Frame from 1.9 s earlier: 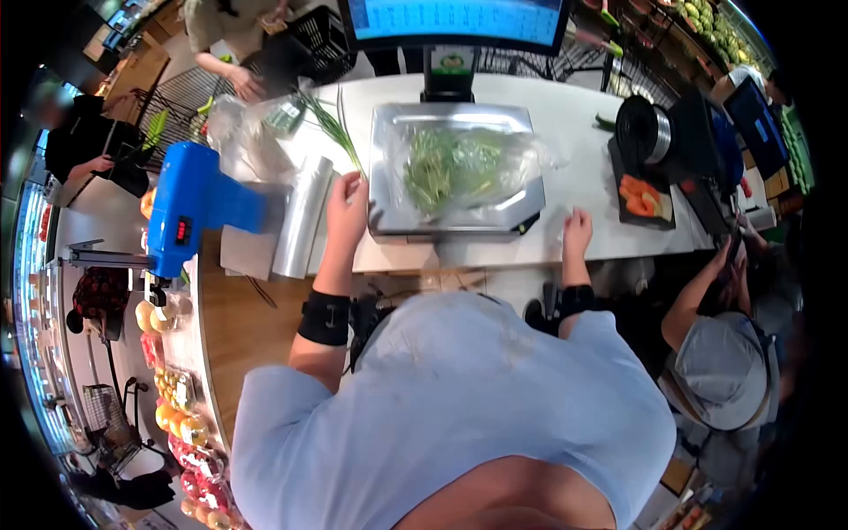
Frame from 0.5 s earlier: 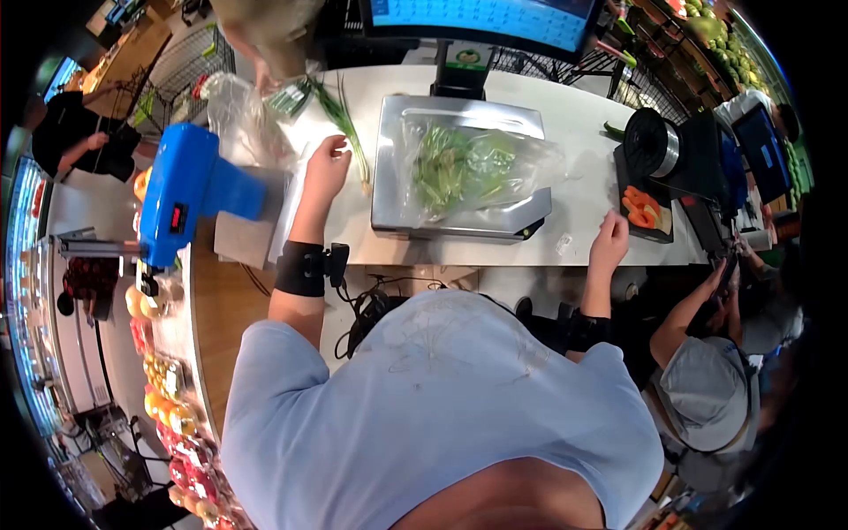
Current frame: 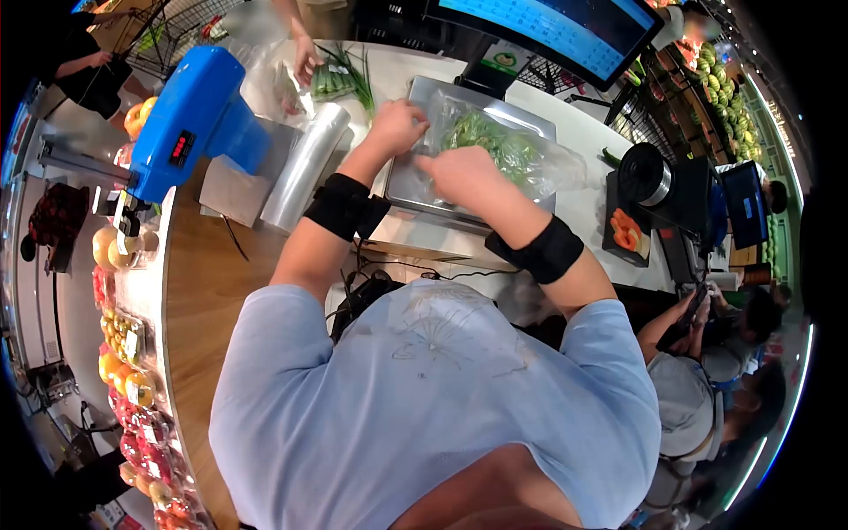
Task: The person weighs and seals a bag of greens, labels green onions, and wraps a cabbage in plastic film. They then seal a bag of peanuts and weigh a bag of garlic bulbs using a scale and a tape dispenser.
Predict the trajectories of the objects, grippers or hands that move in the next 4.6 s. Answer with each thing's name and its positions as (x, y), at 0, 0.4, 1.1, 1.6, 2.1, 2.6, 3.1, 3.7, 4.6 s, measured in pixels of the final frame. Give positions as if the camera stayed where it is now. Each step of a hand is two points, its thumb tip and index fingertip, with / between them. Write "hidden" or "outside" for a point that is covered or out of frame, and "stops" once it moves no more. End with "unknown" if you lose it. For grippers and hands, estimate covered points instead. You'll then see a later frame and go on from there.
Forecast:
clear bag of leafy greens: (496, 150) (514, 136) (577, 263) (561, 293) (594, 299) (551, 280) (522, 252) (476, 226) (465, 212)
left hand: (425, 125)/(425, 114) (455, 70)/(461, 79) (536, 147)/(559, 146) (555, 222)/(586, 235) (585, 247)/(614, 204) (603, 183)/(602, 198) (558, 287)/(563, 167) (482, 198)/(484, 203) (444, 116)/(465, 185)
right hand: (444, 174)/(430, 163) (606, 153)/(604, 147) (607, 212)/(625, 209) (646, 305)/(631, 294) (641, 283)/(638, 285) (604, 247)/(622, 236) (552, 212)/(551, 203) (564, 242)/(570, 234) (586, 236)/(584, 233)

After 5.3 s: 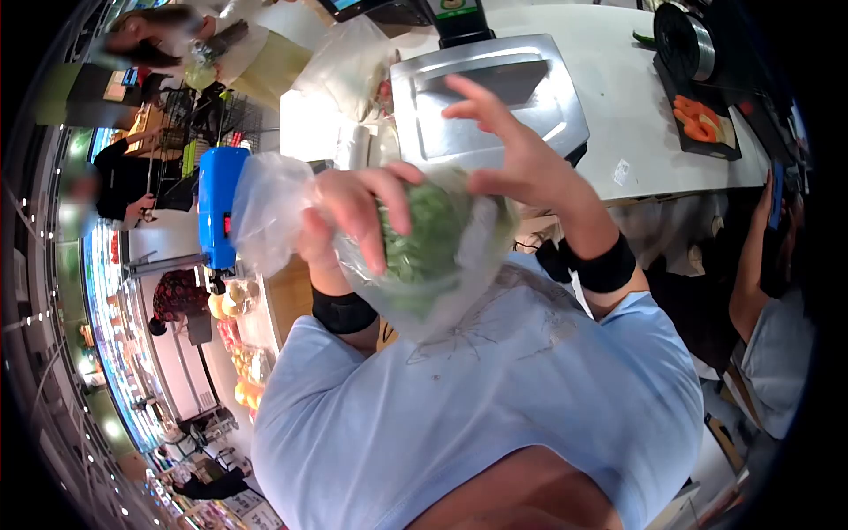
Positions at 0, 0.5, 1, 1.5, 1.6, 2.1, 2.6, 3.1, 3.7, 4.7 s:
clear bag of leafy greens: (421, 245) (356, 209) (351, 259) (264, 311) (263, 310) (251, 306) (248, 297) (264, 248) (306, 82) hidden
clear bag of red and green peppers: (352, 72) (352, 72) (352, 72) (352, 72) (352, 72) (352, 72) (352, 72) (352, 72) (357, 119) (275, 140)
left hand: (286, 211)/(349, 237) (308, 143)/(309, 173) (278, 222)/(272, 223) (220, 287)/(229, 293) (226, 292)/(225, 292) (202, 278)/(206, 283) (199, 269)/(203, 281) (196, 219)/(212, 217) (323, 96)/(311, 107) (188, 126)/(206, 113)
right hand: (464, 191)/(457, 83) (399, 252)/(387, 166) (290, 257)/(293, 244) (243, 292)/(242, 288) (238, 291)/(237, 287) (229, 281)/(233, 280) (231, 280)/(230, 276) (237, 223)/(235, 214) (272, 47)/(282, 43) (266, 21)/(276, 15)

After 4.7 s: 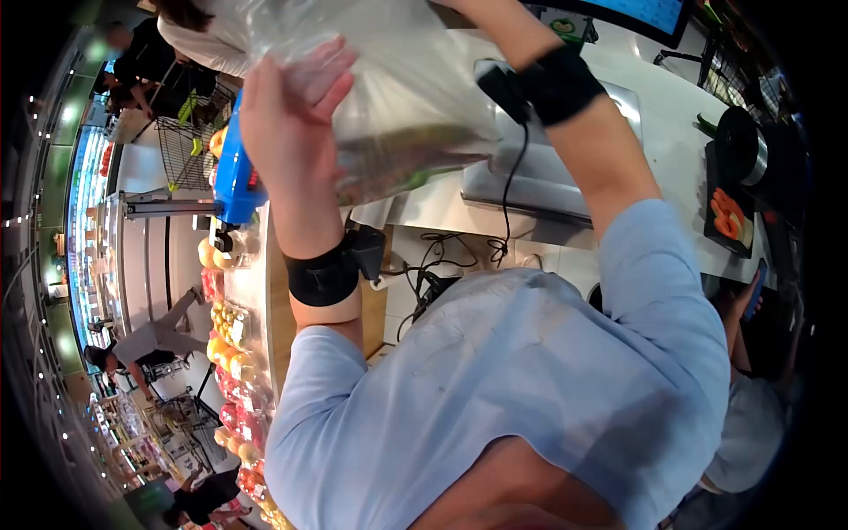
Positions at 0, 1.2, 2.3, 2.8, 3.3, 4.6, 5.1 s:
clear bag of red and green peppers: (391, 113) (560, 98) (560, 98) (556, 129) (512, 80) (473, 224) (568, 302)
left hand: (278, 51)/(307, 42) outside (433, 35)/(429, 35) (578, 109)/(572, 74) (457, 54)/(486, 42) (326, 150)/(378, 126) (553, 176)/(571, 151)
right hand: outside (657, 223)/(641, 234) (677, 150)/(677, 147) (543, 78)/(531, 69) (648, 228)/(654, 219) (561, 212)/(585, 137) (606, 134)/(537, 83)

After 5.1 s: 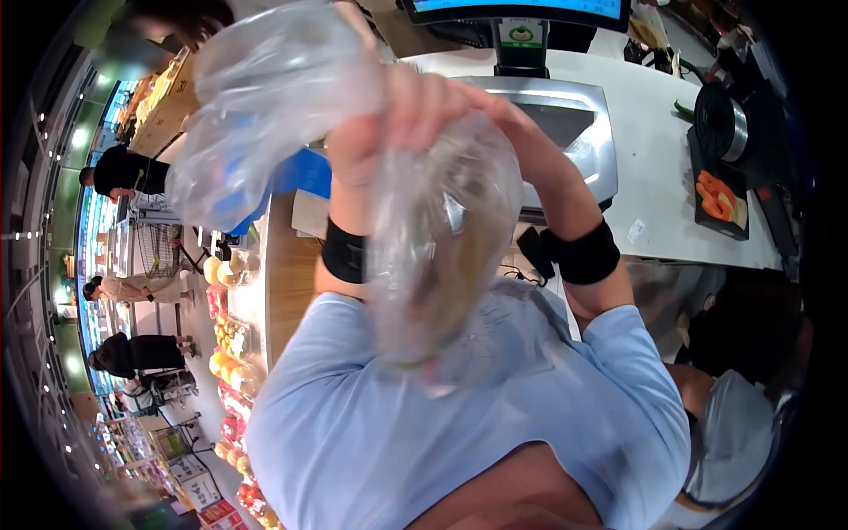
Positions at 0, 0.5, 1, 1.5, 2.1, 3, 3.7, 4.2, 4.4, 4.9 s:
clear bag of red and green peppers: (435, 238) (354, 185) (310, 283) (241, 271) (239, 261) (308, 113) (331, 32) hidden hidden hidden
bunch of green onions: (415, 115) (415, 115) (415, 115) (415, 115) (415, 115) (415, 115) (401, 102) (484, 137) (481, 141) (520, 135)
left hand: (363, 124)/(402, 109) (338, 93)/(337, 107) (254, 211)/(253, 205) (202, 246)/(198, 247) (210, 235)/(204, 238) (275, 68)/(274, 75) (277, 33)/(271, 40) (325, 79)/(325, 79) (359, 83)/(361, 80) (472, 67)/(477, 57)
right hand: (495, 103)/(441, 79) (365, 236)/(368, 164) (276, 250)/(278, 247) (238, 253)/(245, 251) (238, 251)/(240, 249) (420, 112)/(426, 111) (400, 102)/(407, 108) (537, 130)/(530, 117) (551, 133)/(546, 114) (617, 215)/(619, 226)

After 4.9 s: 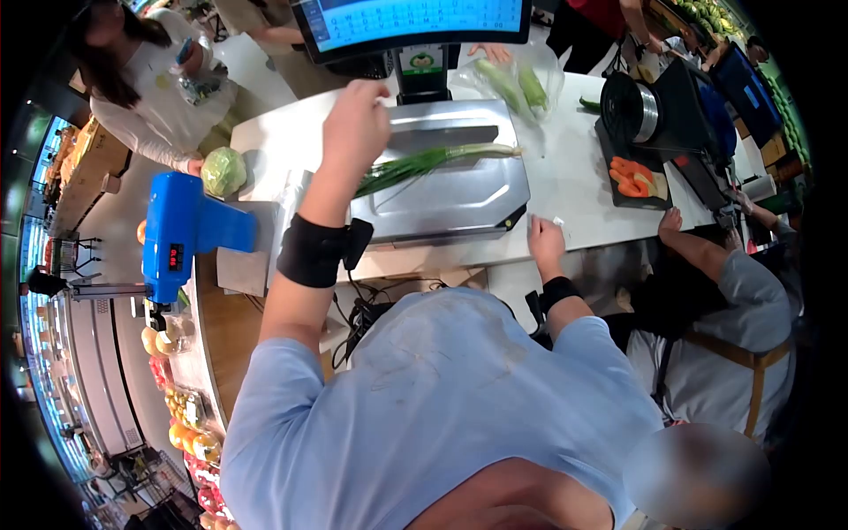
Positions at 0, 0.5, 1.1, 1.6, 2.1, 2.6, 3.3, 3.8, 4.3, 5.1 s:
bunch of green onions: (427, 162) (427, 162) (427, 162) (455, 155) (447, 152) (420, 132) (432, 173) (441, 174) (430, 172) (334, 172)
white price label: hidden hidden hidden hidden hidden (549, 209) (438, 147) (453, 146) (427, 143) (316, 134)
left hand: (379, 102)/(384, 91) (374, 21)/(362, 8) (383, 39)/(373, 27) (447, 145)/(441, 135) (452, 155)/(446, 144) (437, 124)/(440, 115) (418, 147)/(437, 143) (422, 146)/(430, 134) (433, 152)/(444, 143) (325, 133)/(338, 142)
right hand: (535, 216)/(539, 226) (535, 218)/(540, 225) (537, 220)/(541, 225) (540, 225)/(542, 222) (520, 223)/(523, 219) (557, 210)/(554, 210) (464, 152)/(456, 148) (461, 151)/(457, 144) (445, 147)/(435, 139) (417, 143)/(396, 147)

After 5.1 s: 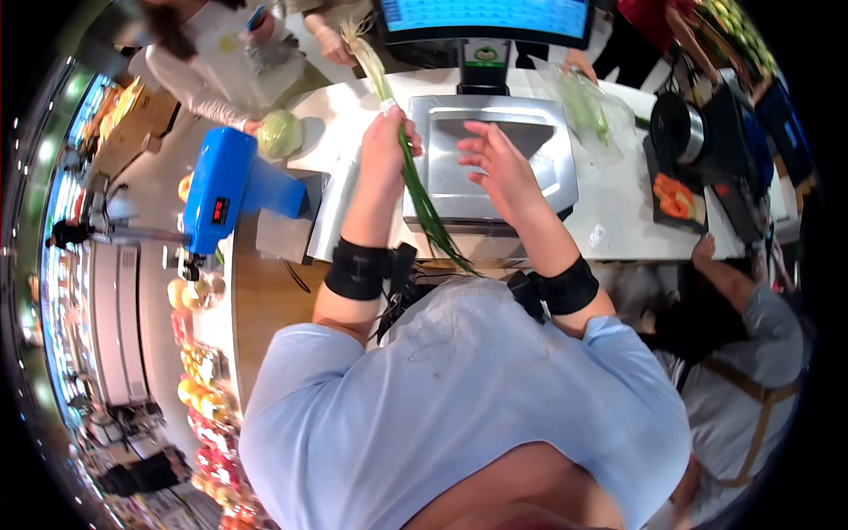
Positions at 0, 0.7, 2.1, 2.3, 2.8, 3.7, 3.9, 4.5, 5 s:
bunch of green onions: (401, 143) (349, 136) hidden hidden hidden hidden hidden hidden hidden
round green cabbage: (280, 134) (280, 134) (474, 127) (500, 138) (506, 139) (497, 143) stops
white price label: (388, 105) (329, 81) hidden hidden hidden hidden hidden hidden hidden
left hand: (397, 105)/(408, 115) (338, 78)/(342, 83) (414, 105)/(429, 103) (484, 130)/(469, 111) (496, 148)/(469, 112) (417, 147)/(430, 167) (412, 155)/(419, 157) (368, 166)/(385, 180) (363, 163)/(353, 170)
right hand: (487, 126)/(465, 129) (497, 154)/(473, 165) (509, 108)/(469, 110) (536, 123)/(526, 112) (537, 121)/(535, 107) (475, 44)/(487, 43) (405, 4)/outside (557, 108)/(560, 106) (594, 221)/(593, 221)

